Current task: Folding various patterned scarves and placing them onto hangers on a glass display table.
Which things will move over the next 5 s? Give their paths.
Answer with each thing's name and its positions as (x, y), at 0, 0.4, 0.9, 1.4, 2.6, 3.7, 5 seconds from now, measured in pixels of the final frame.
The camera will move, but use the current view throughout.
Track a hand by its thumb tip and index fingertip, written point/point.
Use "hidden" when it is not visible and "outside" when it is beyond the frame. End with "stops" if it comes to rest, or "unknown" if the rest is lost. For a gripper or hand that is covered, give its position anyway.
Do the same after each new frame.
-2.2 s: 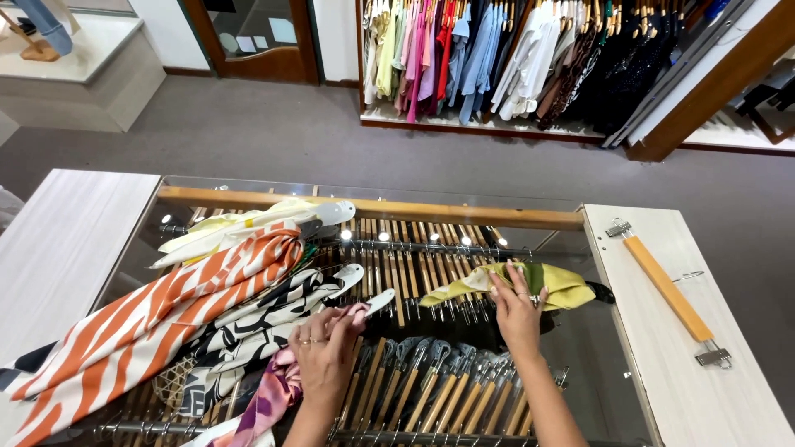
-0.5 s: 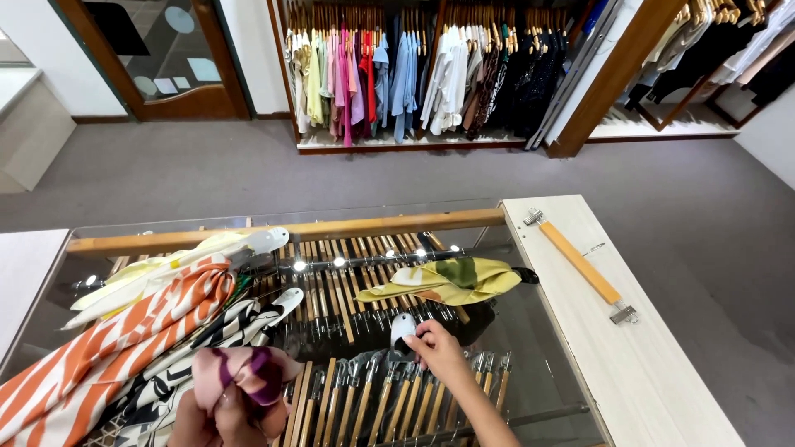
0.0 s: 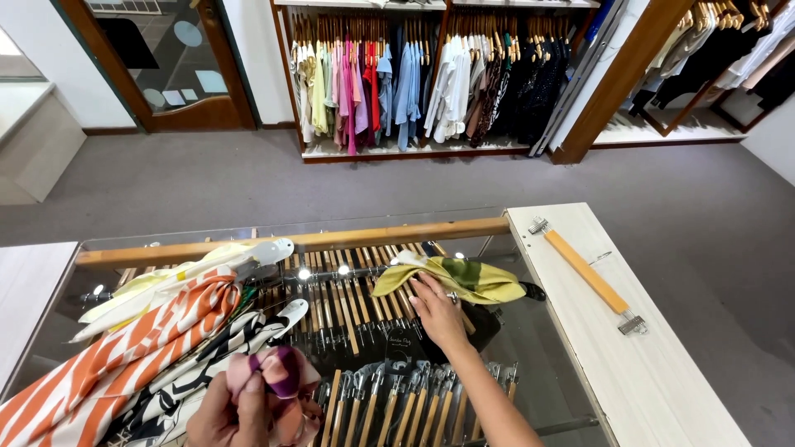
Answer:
pink and purple patterned scarf: (276, 387) (369, 388) (400, 416) (404, 417) (424, 403) (402, 365) (420, 349)
left hand: (256, 373)/(272, 369) (349, 381)/(356, 359) (347, 412)/(327, 420) (408, 360)/(409, 337) (388, 428)/(392, 427) (376, 430)/(376, 428) (385, 413)/(388, 400)
right hand: (414, 298)/(411, 280) (377, 399)/(370, 364) (465, 390)/(466, 390) (459, 408)/(461, 411) (450, 430)/(451, 431) (408, 368)/(395, 350) (438, 419)/(437, 404)

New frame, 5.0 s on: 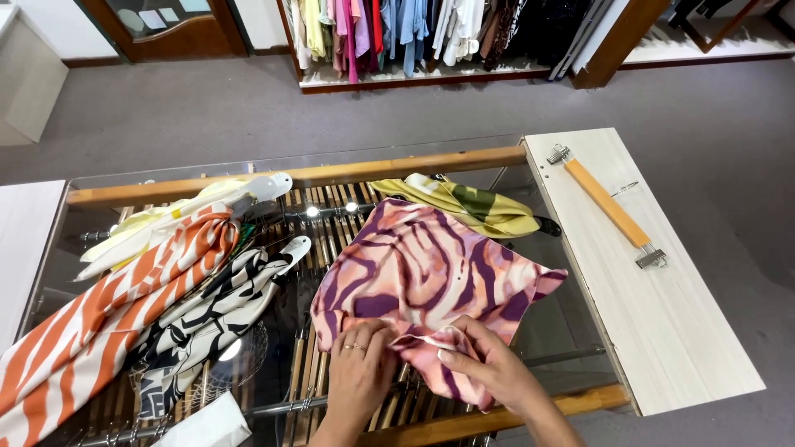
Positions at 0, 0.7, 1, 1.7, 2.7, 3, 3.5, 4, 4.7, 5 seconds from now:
pink and purple patterned scarf: (425, 286) (406, 309) (410, 312) (373, 298) (372, 276) (387, 315) (400, 312) (398, 247) (410, 325) (413, 315)
left hand: (389, 347)/(392, 335) (278, 367)/(278, 356) (265, 373)/(270, 372) (166, 303)/(178, 308) (119, 307)/(133, 306) (183, 366)/(188, 357) (153, 345)/(153, 334) (91, 271)/(70, 247) (191, 377)/(191, 367) (171, 365)/(173, 360)
right hand: (442, 353)/(442, 339) (506, 419)/(506, 403) (517, 225)/(522, 214) (530, 281)/(534, 285) (641, 237)/(629, 231) (595, 297)/(590, 301) (634, 287)/(629, 284) (732, 230)/(735, 238) (647, 316)/(638, 318) (665, 309)/(675, 329)

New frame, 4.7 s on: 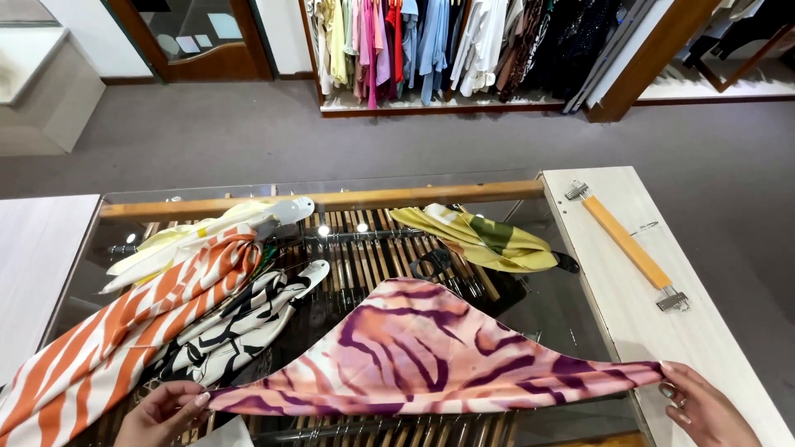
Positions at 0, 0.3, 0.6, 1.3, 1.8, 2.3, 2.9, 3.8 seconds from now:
pink and purple patterned scarf: (422, 358) (427, 348) (457, 352) (448, 349) (456, 363) (451, 358) (437, 376) (455, 391)
left hand: (202, 398)/(203, 388) (185, 385)/(187, 380) (215, 337)/(209, 341) (396, 330)/(395, 300) (429, 397)/(431, 360) (405, 385)/(417, 372) (379, 366)/(381, 367) (455, 406)/(459, 385)
right hand: (668, 363)/(658, 364) (686, 357)/(698, 378) (677, 324)/(694, 349) (499, 324)/(495, 299) (483, 385)/(471, 361) (492, 393)/(484, 362) (489, 366)/(487, 365) (473, 403)/(476, 404)

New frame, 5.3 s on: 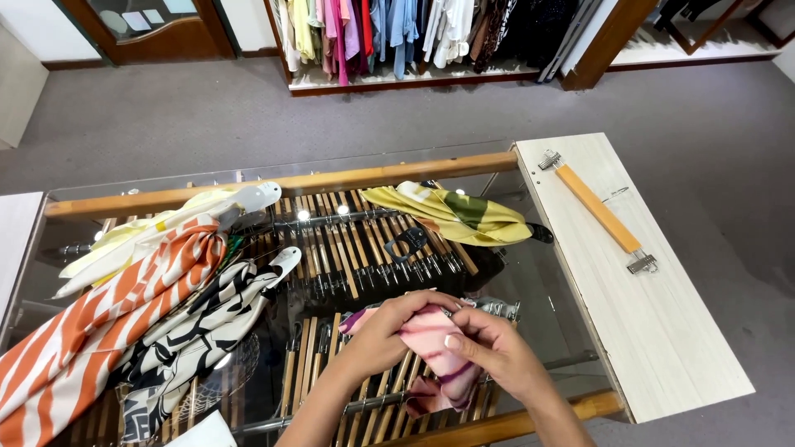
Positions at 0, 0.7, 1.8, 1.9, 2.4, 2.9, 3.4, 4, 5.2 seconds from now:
pink and purple patterned scarf: (435, 348) (445, 339) (492, 356) (496, 354) (501, 355) (506, 356) (529, 352) (524, 363) (545, 352)
black and white plastic scarf hanger: (406, 243) (406, 243) (406, 243) (406, 243) (414, 245) (414, 249) (474, 314) (471, 350) hidden
left hand: (443, 327)/(457, 309) (373, 322)/(388, 314) (401, 263)/(384, 259) (403, 255)/(385, 248) (421, 259)/(396, 236) (419, 261)/(407, 246) (461, 323)/(478, 307) (465, 360)/(473, 346) unknown
right hand: (447, 339)/(449, 342) (488, 340)/(492, 351) (398, 365)/(418, 371) (380, 349)/(392, 358) unknown

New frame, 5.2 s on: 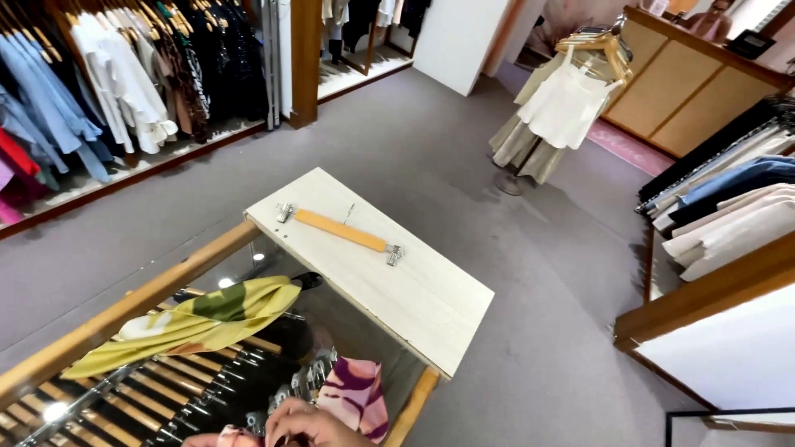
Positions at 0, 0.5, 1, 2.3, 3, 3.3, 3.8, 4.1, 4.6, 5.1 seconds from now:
pink and purple patterned scarf: (335, 404) outside outside outside (217, 419) (220, 370) (222, 319) (215, 331) (201, 334) (201, 334)
black and white plastic scarf hanger: hidden hidden (183, 389) (154, 390) (249, 277) (295, 294) (308, 284) (302, 283) (291, 285) (291, 285)
right hand: outside outside (195, 393)/(196, 391) (164, 392)/(176, 391) (255, 282)/(258, 277) (301, 294)/(305, 293) (312, 284)/(317, 284) (303, 286)/(314, 278) (245, 427)/(241, 404) outside

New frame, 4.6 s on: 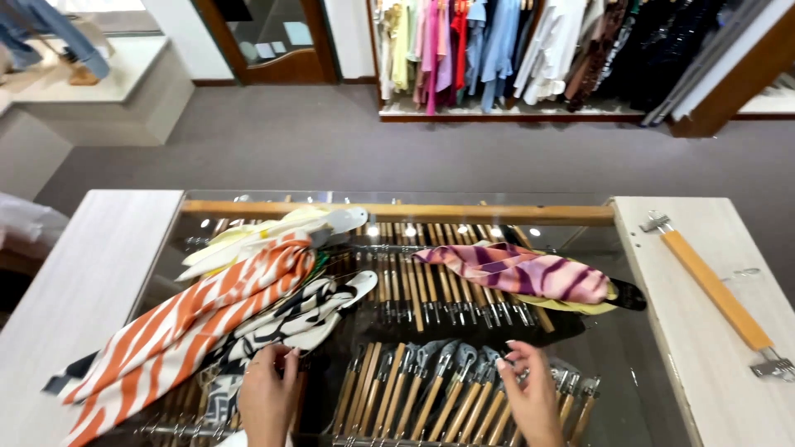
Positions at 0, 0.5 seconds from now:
left hand: (293, 352)/(289, 358) (339, 312)/(339, 288)
right hand: (503, 363)/(509, 345) (392, 397)/(390, 389)

